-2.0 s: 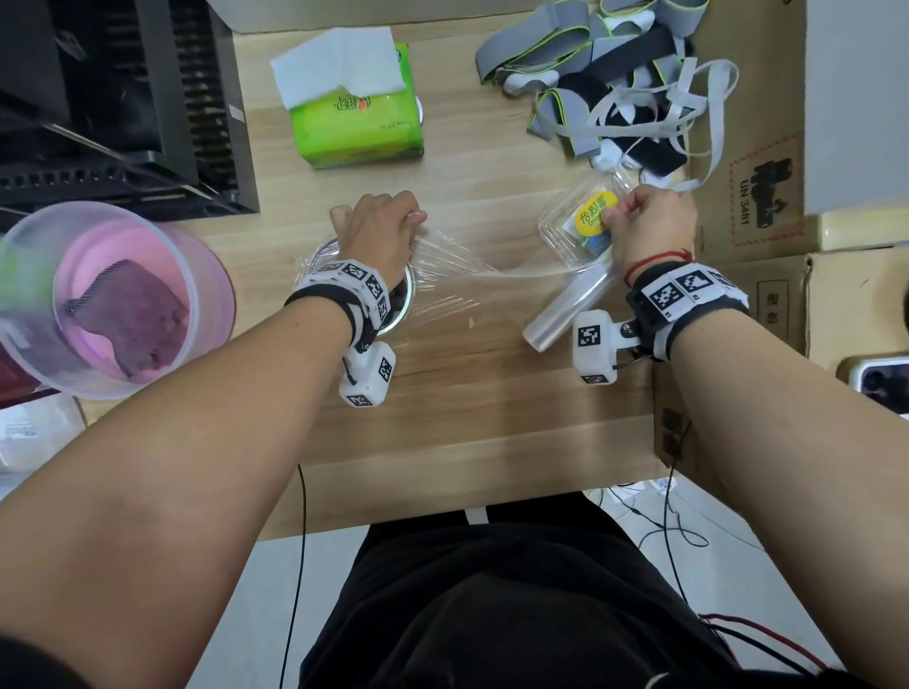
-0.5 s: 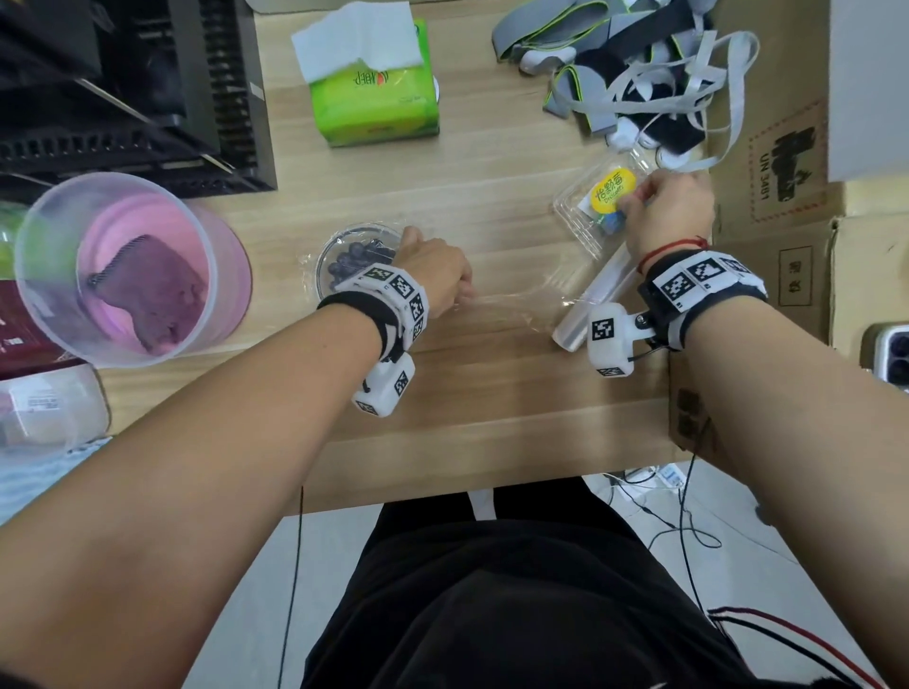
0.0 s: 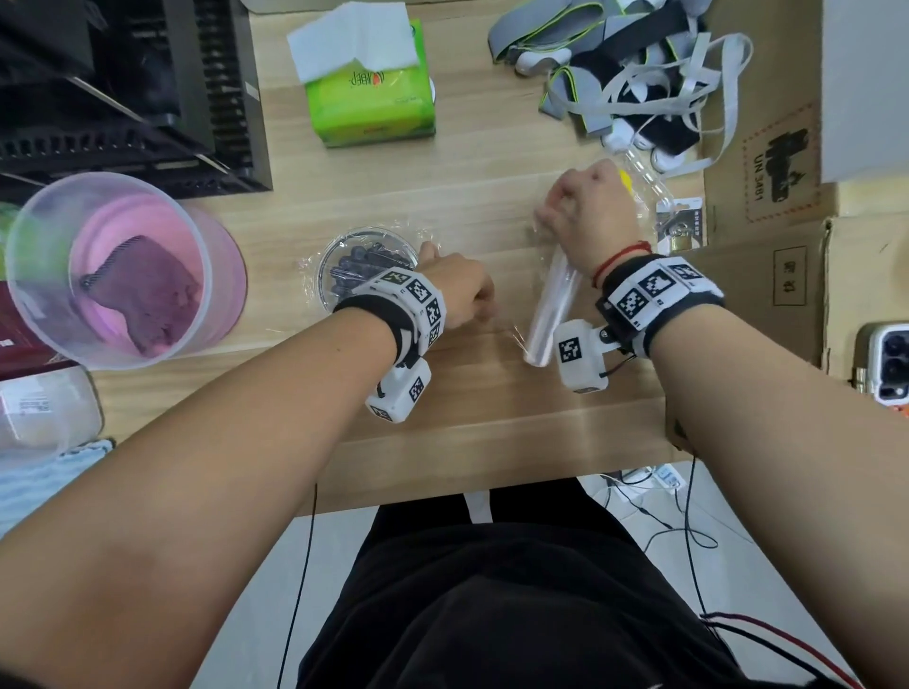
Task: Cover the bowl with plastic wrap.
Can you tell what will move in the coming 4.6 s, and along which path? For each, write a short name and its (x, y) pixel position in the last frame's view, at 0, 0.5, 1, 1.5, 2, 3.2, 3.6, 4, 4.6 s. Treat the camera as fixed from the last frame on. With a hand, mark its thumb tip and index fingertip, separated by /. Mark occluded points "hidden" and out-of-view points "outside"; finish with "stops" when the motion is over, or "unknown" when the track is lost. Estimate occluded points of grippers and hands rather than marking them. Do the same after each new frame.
roll of plastic wrap: (558, 288) (515, 284) (532, 267) (520, 266) (528, 265) (531, 177) (543, 157) (527, 172) (505, 192)
left hand: (494, 306)/(480, 320) (479, 280)/(473, 301) (464, 298)/(467, 316) (457, 295)/(464, 311) (476, 313)/(467, 319) (467, 158)/(479, 180) (494, 143)/(493, 136) (469, 135)/(492, 118) (511, 129)/(475, 150)
right hand: (545, 206)/(556, 204) (493, 296)/(488, 304) (509, 277)/(512, 286) (481, 319)/(486, 310) (490, 297)/(504, 281) (503, 204)/(510, 168) (541, 128)/(515, 174) (509, 205)/(503, 216) (512, 245)/(540, 239)

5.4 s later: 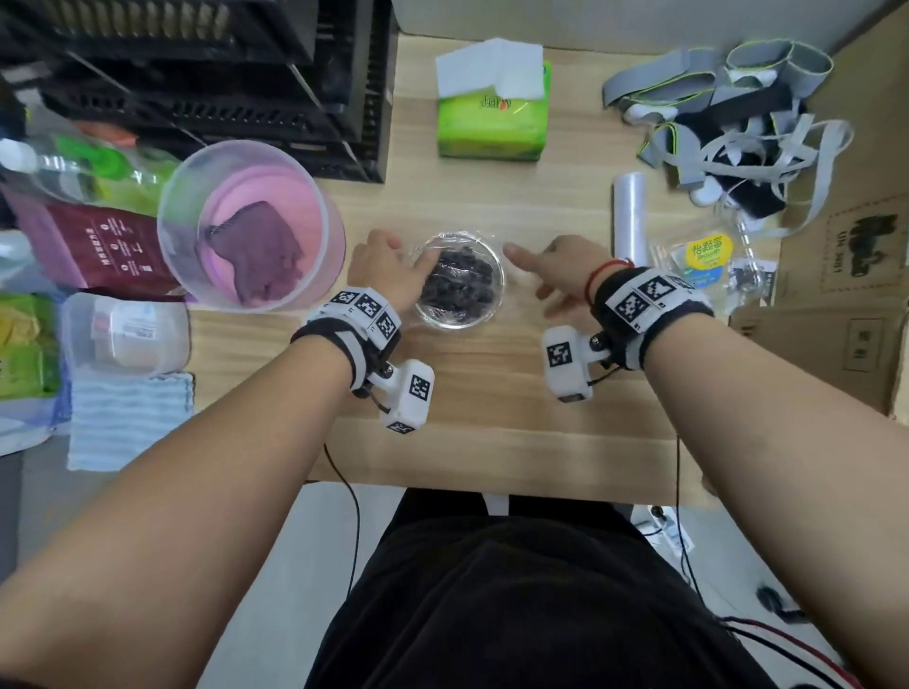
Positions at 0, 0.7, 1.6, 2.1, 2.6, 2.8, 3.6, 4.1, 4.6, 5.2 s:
left hand: (435, 245)/(400, 241) (422, 297)/(412, 316) (407, 337)/(402, 298) (396, 249)/(407, 255) (418, 256)/(427, 247) (419, 253)/(426, 257) (462, 255)/(456, 238) (459, 236)/(464, 233) (454, 241)/(454, 241) (446, 240)/(449, 243)
right hand: (505, 242)/(541, 276) (518, 277)/(520, 286) (518, 323)/(528, 313) (508, 240)/(518, 225) (495, 237)/(497, 248) (496, 237)/(500, 248) (470, 230)/(477, 238) (475, 230)/(479, 238) (501, 247)/(501, 250) (498, 252)/(502, 254)

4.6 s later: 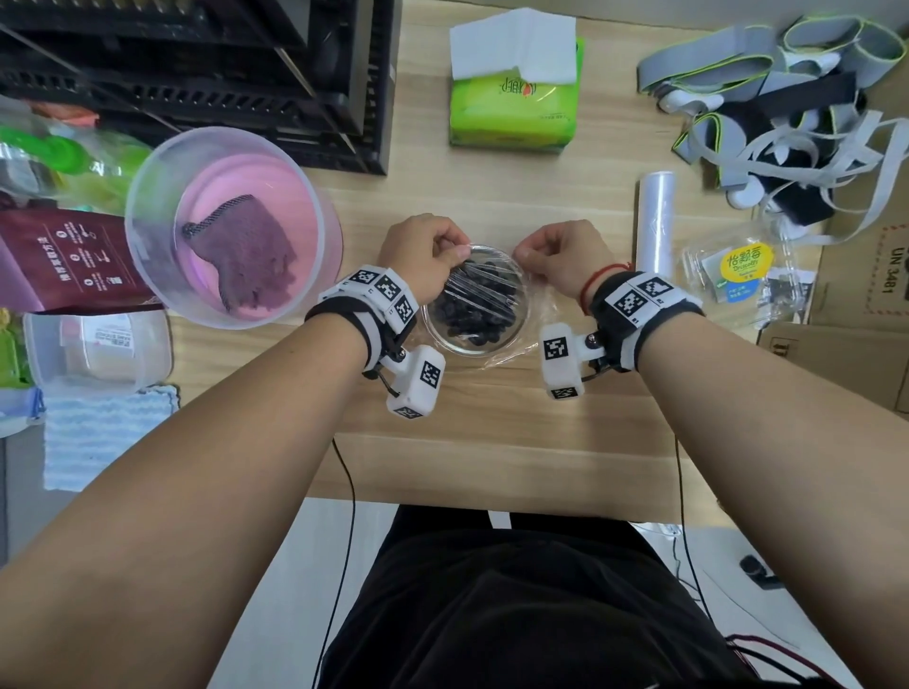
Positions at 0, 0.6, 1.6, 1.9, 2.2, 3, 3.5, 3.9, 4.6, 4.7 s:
small metal bowl of blueberries: (474, 300) (474, 300) (474, 300) (512, 274) (513, 269) (514, 270) (515, 263) (516, 261) (508, 245) (510, 242)
sheet of clear plastic wrap: (481, 301) (483, 300) (510, 278) (515, 282) (515, 275) (514, 277) (513, 269) (514, 266) (506, 242) (508, 240)
left hand: (464, 247)/(464, 246) (455, 245)/(459, 249) (473, 234)/(469, 246) (467, 232)/(483, 231) (456, 232)/(477, 230) (504, 292)/(469, 263) (512, 325)/(501, 310) (510, 334)/(509, 324) (478, 288)/(476, 285) (478, 282)/(467, 278)
right hand: (516, 253)/(516, 256) (513, 261)/(518, 263) (550, 258)/(557, 273) (543, 308)/(568, 327) (556, 303)/(582, 318) (558, 295)/(564, 303) (514, 325)/(526, 338) (515, 324)/(518, 336) (557, 227)/(563, 230) (546, 252)/(557, 239)

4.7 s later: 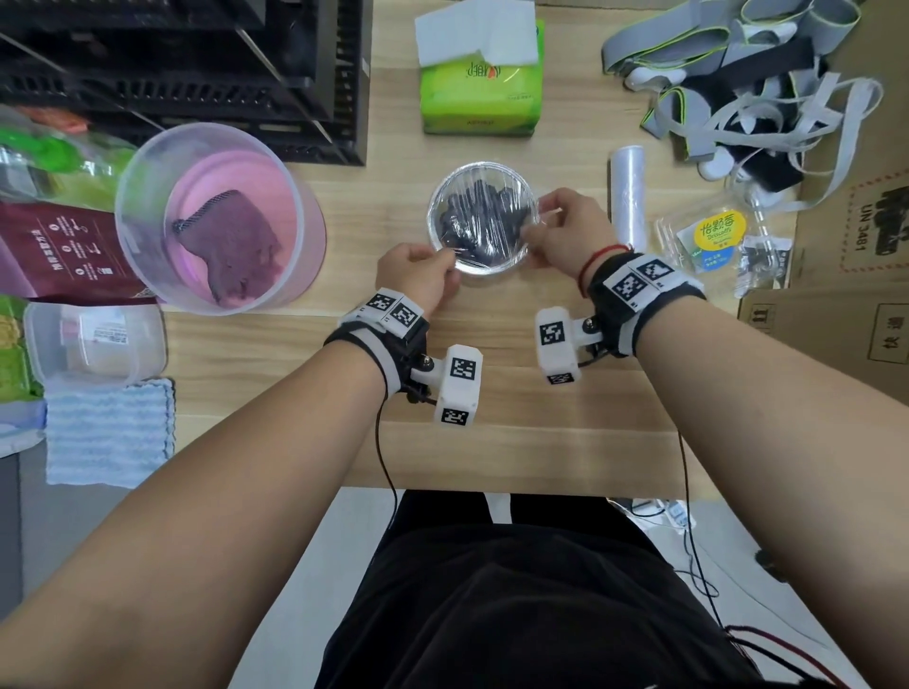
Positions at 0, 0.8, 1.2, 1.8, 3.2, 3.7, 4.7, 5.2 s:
small metal bowl of blueberries: (483, 219) (489, 213) (491, 207) (491, 203) (491, 194) stops
sheet of clear plastic wrap: (483, 219) (489, 213) (491, 207) (491, 203) (491, 193) stops
left hand: (456, 261)/(446, 258) (435, 242)/(443, 223) (437, 222)/(441, 213) (447, 220)/(440, 214) (449, 225)/(449, 202) (449, 210)/(443, 206) (447, 212)/(437, 206) (447, 213)/(444, 198)
right hand: (520, 229)/(532, 216) (542, 240)/(538, 245) (544, 232)/(540, 233) (533, 223)/(542, 245) (520, 198)/(541, 215) (519, 198)/(543, 216) (550, 214)/(551, 217) (547, 182)/(544, 189)

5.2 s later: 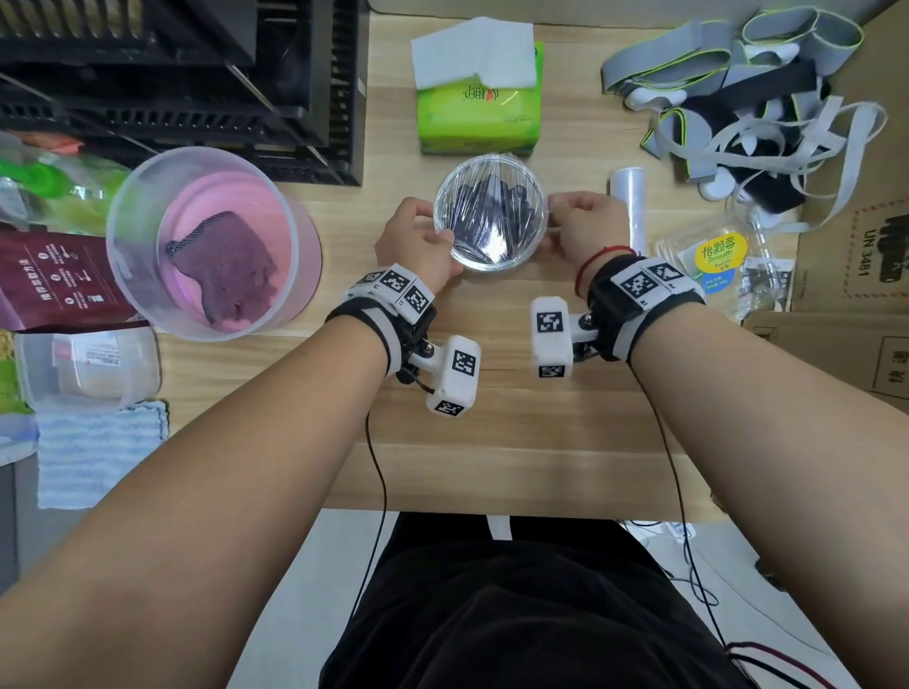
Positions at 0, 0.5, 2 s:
small metal bowl of blueberries: (490, 213) (491, 218) (496, 264)
sheet of clear plastic wrap: (490, 212) (491, 215) (496, 263)
left hand: (443, 235)/(440, 221) (447, 213)/(456, 195) (452, 285)/(441, 268)
right hand: (545, 205)/(542, 212) (523, 185)/(525, 169) (534, 254)/(553, 257)

